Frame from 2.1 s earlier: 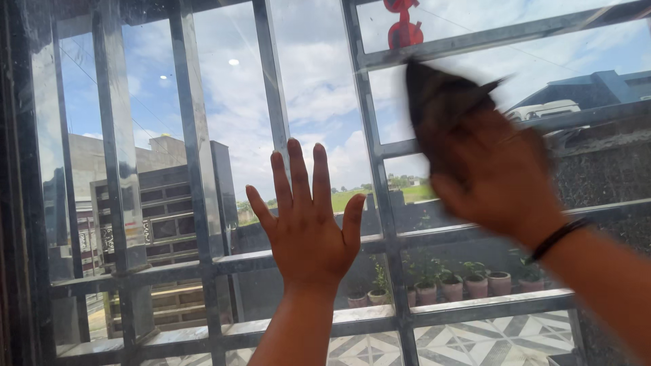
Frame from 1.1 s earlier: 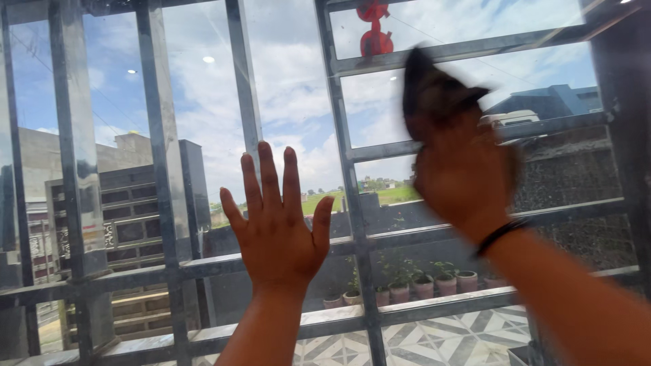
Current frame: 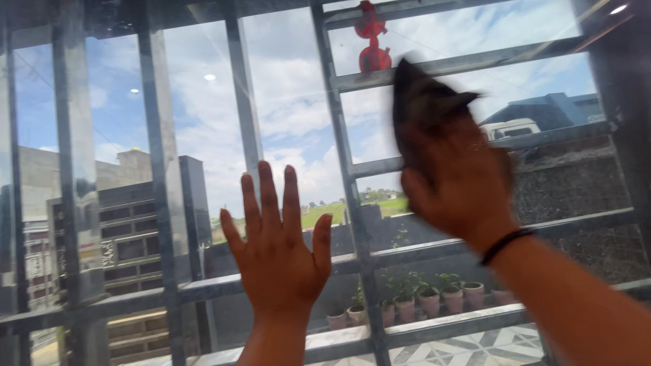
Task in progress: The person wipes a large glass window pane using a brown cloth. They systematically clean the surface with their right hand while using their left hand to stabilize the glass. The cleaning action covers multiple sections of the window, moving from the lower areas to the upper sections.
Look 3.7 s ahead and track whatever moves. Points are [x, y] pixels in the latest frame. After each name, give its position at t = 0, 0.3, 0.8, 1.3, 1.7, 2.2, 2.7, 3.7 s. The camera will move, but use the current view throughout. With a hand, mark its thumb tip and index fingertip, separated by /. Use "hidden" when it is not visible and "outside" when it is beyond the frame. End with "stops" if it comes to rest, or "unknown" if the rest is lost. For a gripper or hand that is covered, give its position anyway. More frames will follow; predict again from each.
brown cloth: [437, 120] [618, 159] [366, 238] outside [453, 265] [459, 237] [538, 308] [572, 360]
left hand: [325, 212]/[289, 168] [335, 211]/[285, 163] [339, 208]/[293, 159] [344, 213]/[295, 165] [350, 218]/[295, 167] [376, 355]/[362, 284] [351, 317]/[332, 265] [377, 362]/[332, 274]
right hand: [412, 174]/[410, 133] [591, 151]/[626, 126] [328, 290]/[340, 234] [600, 168]/[636, 129] [405, 305]/[428, 256] [429, 293]/[434, 238] [464, 317]/[504, 283] [494, 341]/[549, 326]

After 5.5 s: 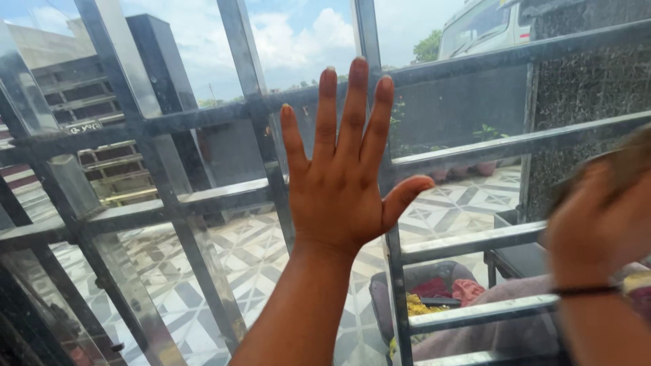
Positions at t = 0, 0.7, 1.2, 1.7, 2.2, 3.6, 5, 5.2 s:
brown cloth: [615, 173] [354, 208] [212, 227] [404, 91] [344, 89] outside [124, 176] [207, 118]
left hand: [434, 177]/[385, 83] [230, 233]/[211, 158] [108, 222]/[77, 155] [129, 227]/[84, 149] [69, 234]/[44, 165] outside outside outside

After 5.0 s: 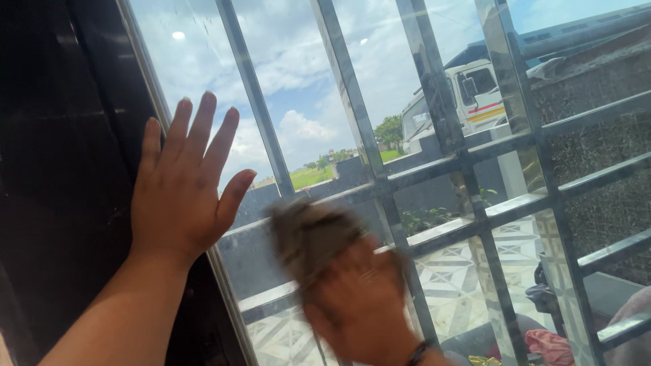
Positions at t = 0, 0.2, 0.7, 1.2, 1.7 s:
brown cloth: [328, 249] [497, 172] [383, 324] [587, 251] [495, 339]
left hand: [255, 170]/[233, 111] [258, 174]/[227, 112] [265, 182]/[200, 123] [460, 310]/[430, 260] [446, 297]/[422, 250]
right hand: [314, 316]/[318, 289] [456, 223]/[475, 170] outside/[364, 342] [547, 297]/[551, 252] outside

